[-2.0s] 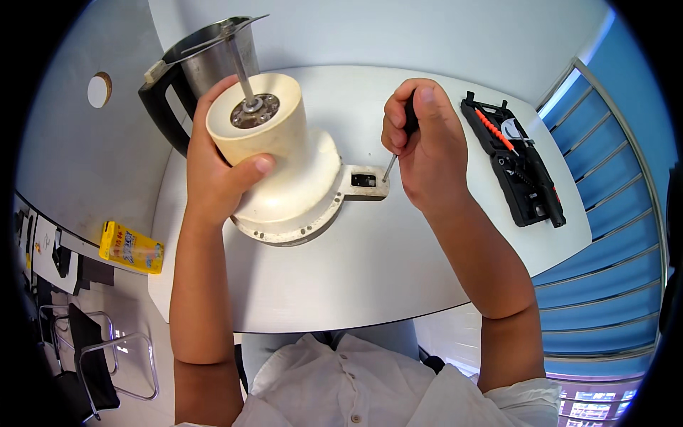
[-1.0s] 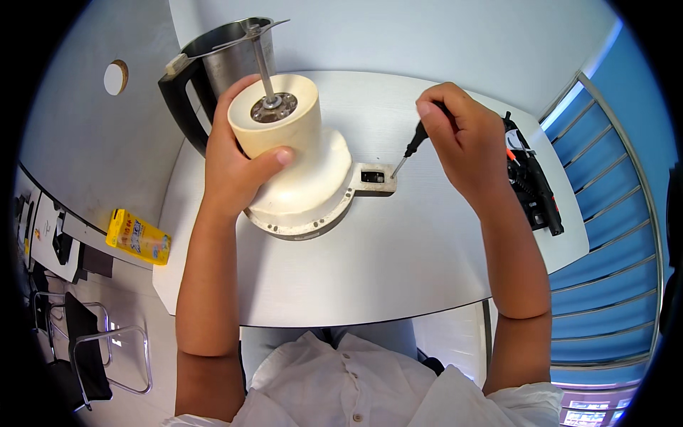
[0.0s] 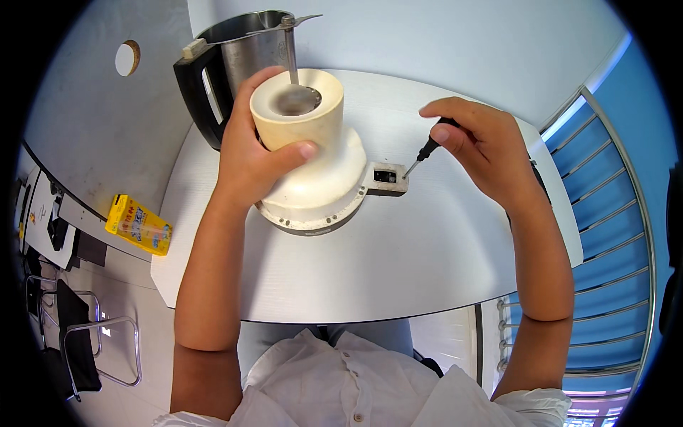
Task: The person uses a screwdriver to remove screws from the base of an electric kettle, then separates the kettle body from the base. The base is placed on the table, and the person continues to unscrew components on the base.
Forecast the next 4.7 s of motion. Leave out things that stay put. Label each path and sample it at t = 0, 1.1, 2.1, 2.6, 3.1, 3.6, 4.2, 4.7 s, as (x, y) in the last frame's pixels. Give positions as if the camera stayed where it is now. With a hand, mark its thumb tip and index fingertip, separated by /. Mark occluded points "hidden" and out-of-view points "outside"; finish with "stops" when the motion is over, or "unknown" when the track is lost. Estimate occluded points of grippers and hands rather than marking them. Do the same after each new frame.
right hand: (431, 132)/(435, 115) (431, 135)/(433, 117) (435, 125)/(441, 121) (437, 129)/(436, 118) (441, 130)/(440, 120) (428, 130)/(432, 110) (445, 133)/(438, 122) (445, 103)/(441, 103)

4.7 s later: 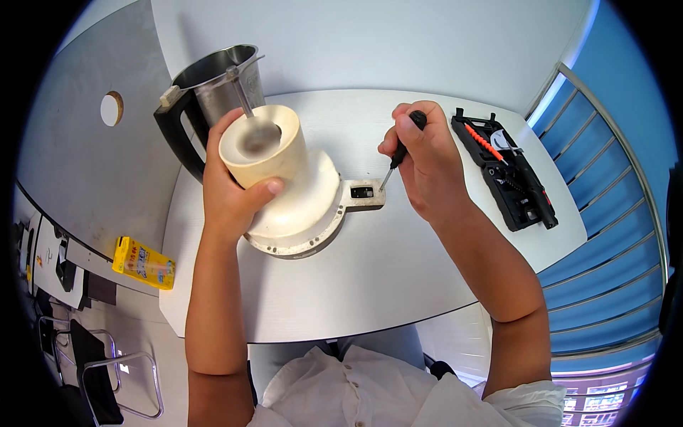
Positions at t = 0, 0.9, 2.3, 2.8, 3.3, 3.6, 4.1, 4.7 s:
black-handled screwdriver: (402, 147) (404, 148) (401, 143) (417, 132) (407, 172) (415, 174) (426, 177) (443, 134)
small metal screw: (380, 190) (382, 192) (379, 188) (378, 186) (379, 183) (376, 184) (396, 171) (393, 174)
right hand: (403, 112)/(401, 113) (406, 129)/(408, 111) (410, 128)/(415, 98) (421, 123)/(420, 97) (386, 180)/(392, 177) (386, 182)/(387, 182) (401, 170)/(401, 171) (432, 122)/(426, 102)

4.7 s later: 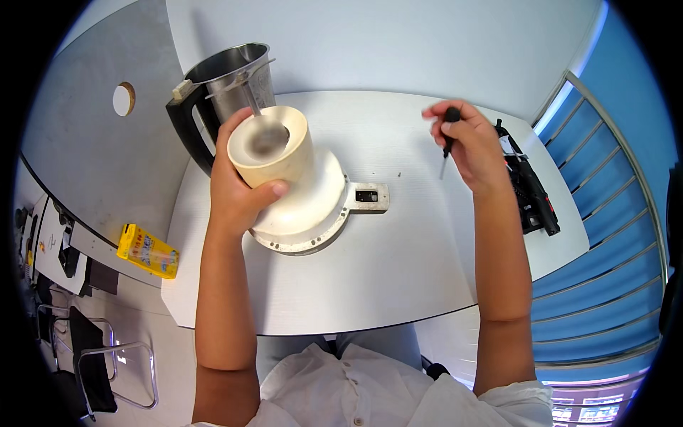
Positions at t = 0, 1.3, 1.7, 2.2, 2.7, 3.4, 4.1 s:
black-handled screwdriver: (449, 137) (362, 170) (356, 173) stops
left hand: (289, 182)/(250, 111) (296, 180)/(255, 109) (301, 181)/(258, 110) (299, 178)/(255, 110) (306, 186)/(265, 110) (308, 177)/(269, 105) (304, 176)/(264, 106)
right hand: (439, 125)/(433, 105) (356, 164)/(350, 146) (347, 173)/(344, 142) (357, 166)/(345, 140) (345, 162)/(359, 143) (355, 164)/(356, 159) (346, 165)/(352, 157)

